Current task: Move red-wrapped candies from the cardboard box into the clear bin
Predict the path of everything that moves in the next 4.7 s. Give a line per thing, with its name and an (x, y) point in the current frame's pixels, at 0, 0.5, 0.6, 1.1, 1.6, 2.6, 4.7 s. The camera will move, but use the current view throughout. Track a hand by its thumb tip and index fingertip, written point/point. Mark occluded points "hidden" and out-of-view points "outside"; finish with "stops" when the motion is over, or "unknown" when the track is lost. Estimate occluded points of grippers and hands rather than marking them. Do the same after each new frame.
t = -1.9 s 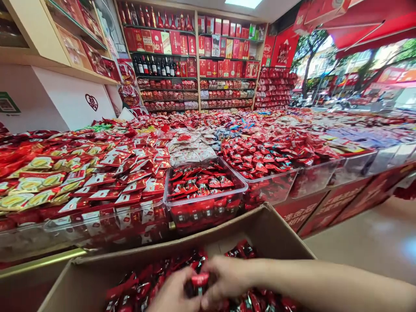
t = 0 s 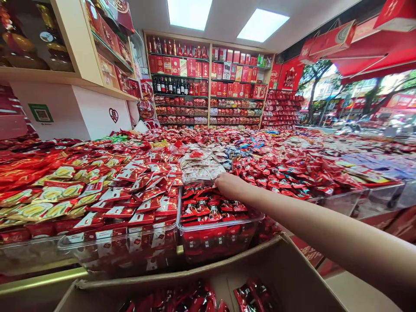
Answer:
red-wrapped candy: hidden hidden hidden outside (214, 297) (209, 305) hidden
right hand: (219, 187)/(219, 190) (217, 194)/(213, 196) (211, 251)/(207, 250) outside (217, 292)/(216, 295) outside unknown

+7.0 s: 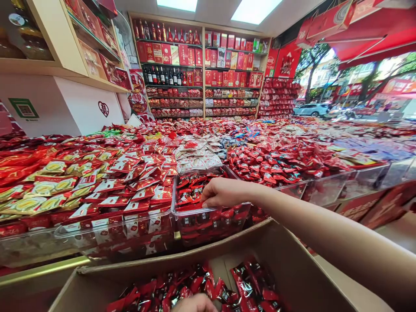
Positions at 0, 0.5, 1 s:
right hand: (207, 207)/(206, 210) (207, 205)/(206, 207) (214, 227)/(211, 231)

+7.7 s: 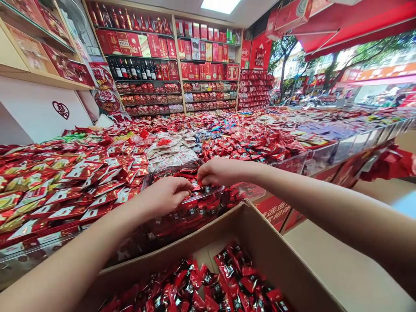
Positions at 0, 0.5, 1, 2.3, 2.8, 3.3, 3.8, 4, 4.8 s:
red-wrapped candy: hidden hidden hidden hidden hidden hidden (187, 277) (188, 275) (210, 175)
left hand: (190, 192)/(197, 192) (190, 202)/(186, 204) (189, 202)/(187, 205) (194, 203)/(188, 205) (176, 208)/(188, 196) outside/(202, 309) (201, 291)/(194, 259) (196, 287)/(187, 252) (199, 191)/(203, 195)
right hand: (205, 184)/(200, 186) (200, 189)/(195, 189) (200, 192)/(195, 191) (203, 203)/(197, 201) (225, 295)/(227, 291) (236, 285)/(228, 288) (187, 280)/(197, 270) (189, 275)/(195, 267) (218, 169)/(214, 172)

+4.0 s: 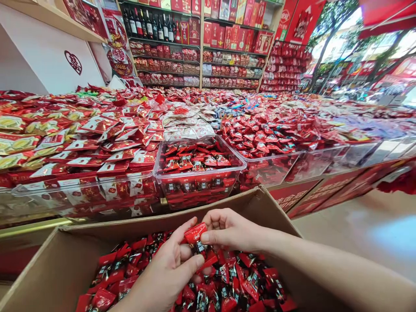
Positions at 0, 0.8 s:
red-wrapped candy: (198, 239) (234, 146)
left hand: (205, 251)/(195, 219) (218, 162)/(219, 168)
right hand: (201, 239)/(205, 234) (245, 141)/(240, 143)

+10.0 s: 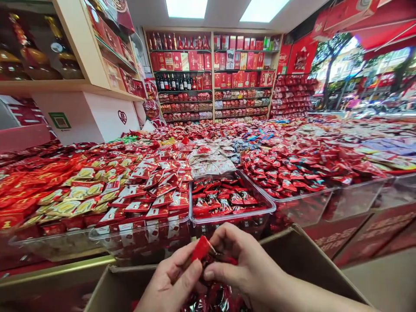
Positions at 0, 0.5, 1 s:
red-wrapped candy: (204, 253) (208, 258) (206, 279)
left hand: (197, 256)/(206, 242) (206, 256)/(209, 248) (202, 253)/(221, 267)
right hand: (205, 281)/(212, 256) (211, 258)/(212, 250) (219, 270)/(216, 271)

